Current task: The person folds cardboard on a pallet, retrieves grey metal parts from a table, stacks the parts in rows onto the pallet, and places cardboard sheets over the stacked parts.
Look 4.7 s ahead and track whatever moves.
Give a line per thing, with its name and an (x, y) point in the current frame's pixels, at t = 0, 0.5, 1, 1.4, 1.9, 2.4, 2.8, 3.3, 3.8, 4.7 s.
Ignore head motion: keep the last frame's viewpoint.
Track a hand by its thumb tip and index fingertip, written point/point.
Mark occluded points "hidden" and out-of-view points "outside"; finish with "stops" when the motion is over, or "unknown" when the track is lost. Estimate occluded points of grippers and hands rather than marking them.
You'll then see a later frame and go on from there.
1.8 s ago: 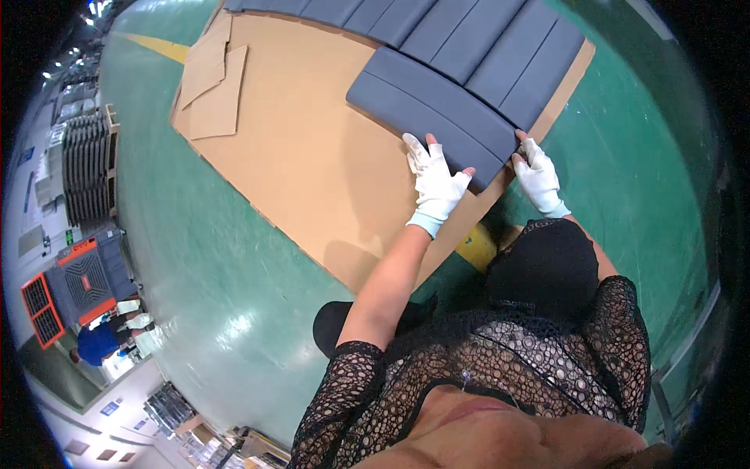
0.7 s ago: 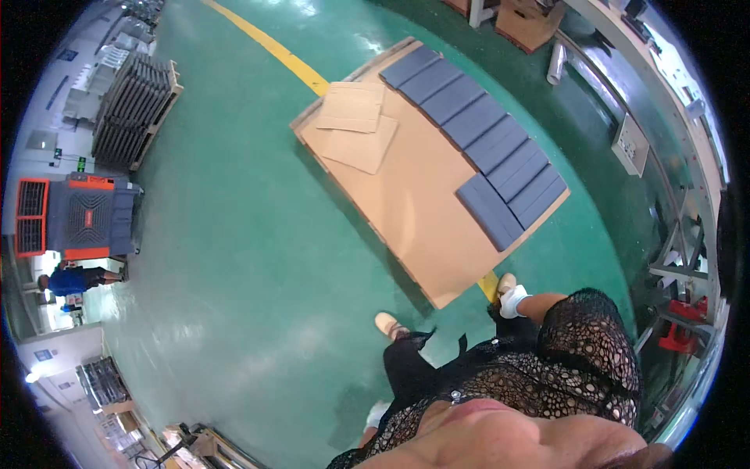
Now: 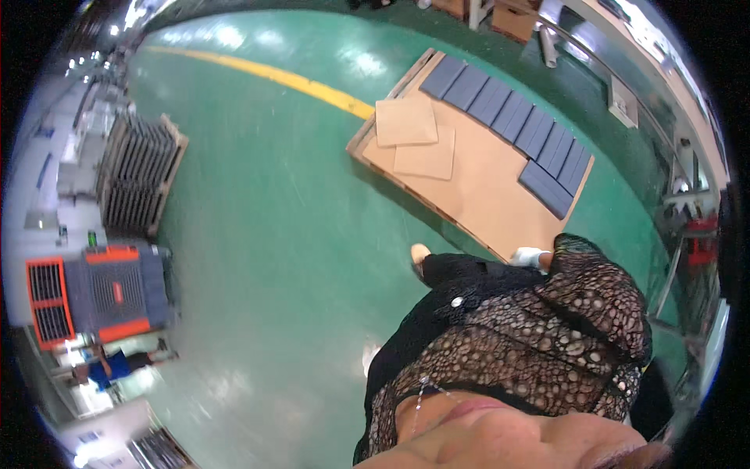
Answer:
long grey metal panel: hidden hidden hidden hidden hidden hidden outside outside (557, 7) (599, 1)
left hand: (381, 349)/(379, 352) (311, 313)/(307, 312) (294, 207)/(283, 190) (307, 301)/(300, 293) (299, 147)/(294, 144) (377, 108)/(375, 103) (424, 18)/(421, 22) outside outside outside/(558, 0)
right hand: (507, 263)/(512, 261) (465, 233)/(467, 233) (473, 286)/(475, 292) (455, 240)/(455, 244) (460, 283)/(456, 289) (481, 240)/(471, 242) (499, 161)/(492, 166) (558, 63)/(556, 68) (558, 26)/(559, 34) (594, 26)/(593, 34)

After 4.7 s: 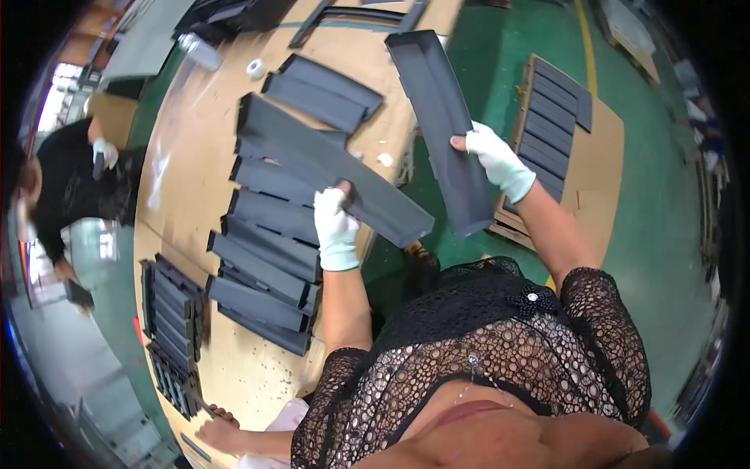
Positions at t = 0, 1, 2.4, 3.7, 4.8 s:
long grey metal panel: (442, 131) (606, 249) (528, 224) (514, 211) (515, 211)
long grey metal panel: (335, 171) (586, 243) (503, 224) (491, 218) (506, 224)
left hand: (341, 186)/(334, 170) (568, 253)/(568, 238) (494, 220)/(493, 216) (484, 214)/(482, 213) (503, 219)/(505, 215)
right hand: (456, 140)/(444, 131) (596, 257)/(591, 252) (521, 212)/(511, 213) (521, 220)/(523, 208) (525, 218)/(525, 206)

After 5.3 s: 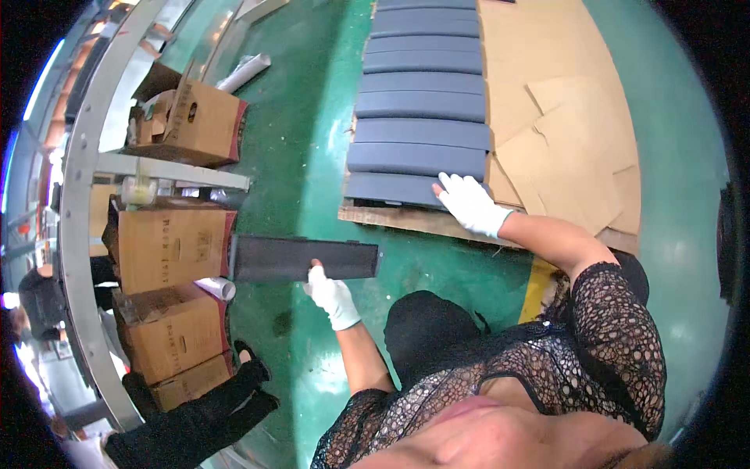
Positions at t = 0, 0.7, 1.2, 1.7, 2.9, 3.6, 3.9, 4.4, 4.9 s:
long grey metal panel: (410, 190) (413, 163) (428, 158) (565, 120) (615, 99) (625, 113) (582, 74) (535, 34) (524, 42)
long grey metal panel: (305, 258) (366, 219) (390, 191) (425, 152) (537, 50) (503, 51) (507, 50) (502, 44) (493, 41)
left hand: (328, 262)/(319, 258) (338, 208)/(359, 184) (356, 171)/(377, 155) (373, 135)/(395, 101) (531, 41)/(537, 41) (498, 34)/(504, 29) (501, 37)/(506, 34) (503, 44)/(492, 33) (494, 42)/(484, 31)
right hand: (451, 197)/(441, 182) (478, 180)/(459, 172) (494, 200)/(459, 190) (631, 164)/(567, 111) (629, 120)/(626, 102) (640, 141)/(640, 120) (595, 83)/(594, 65) (535, 48)/(534, 37) (531, 81)/(538, 62)

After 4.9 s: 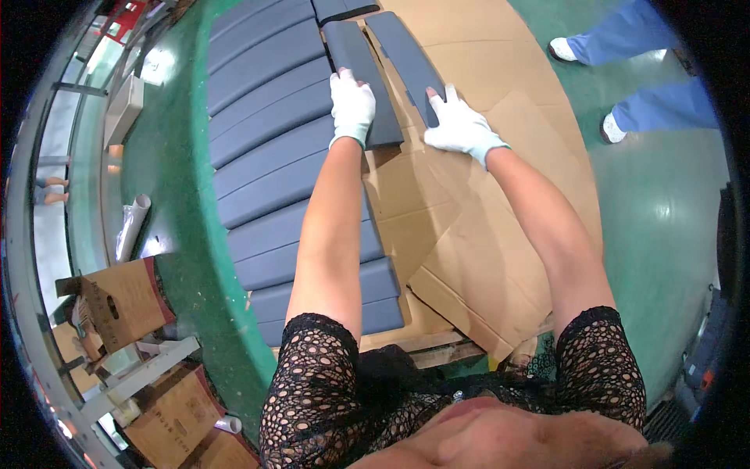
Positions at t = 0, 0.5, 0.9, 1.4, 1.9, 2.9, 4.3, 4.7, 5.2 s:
long grey metal panel: (409, 66) (400, 60) (393, 60) (388, 61) stops
small brown cardboard sheets: (497, 237) (497, 237) (497, 237) (497, 237) (497, 237) (511, 271) hidden hidden hidden
left hand: (366, 84)/(347, 70) (395, 139)/(387, 96) (382, 124)/(378, 95) (388, 132)/(379, 96) (400, 178)/(383, 141) (433, 272)/(420, 248) unknown
right hand: (435, 130)/(437, 88) (440, 111)/(416, 85) (442, 106)/(408, 91) (417, 103)/(403, 78) (472, 114)/(468, 85) (569, 232)/(561, 221) unknown

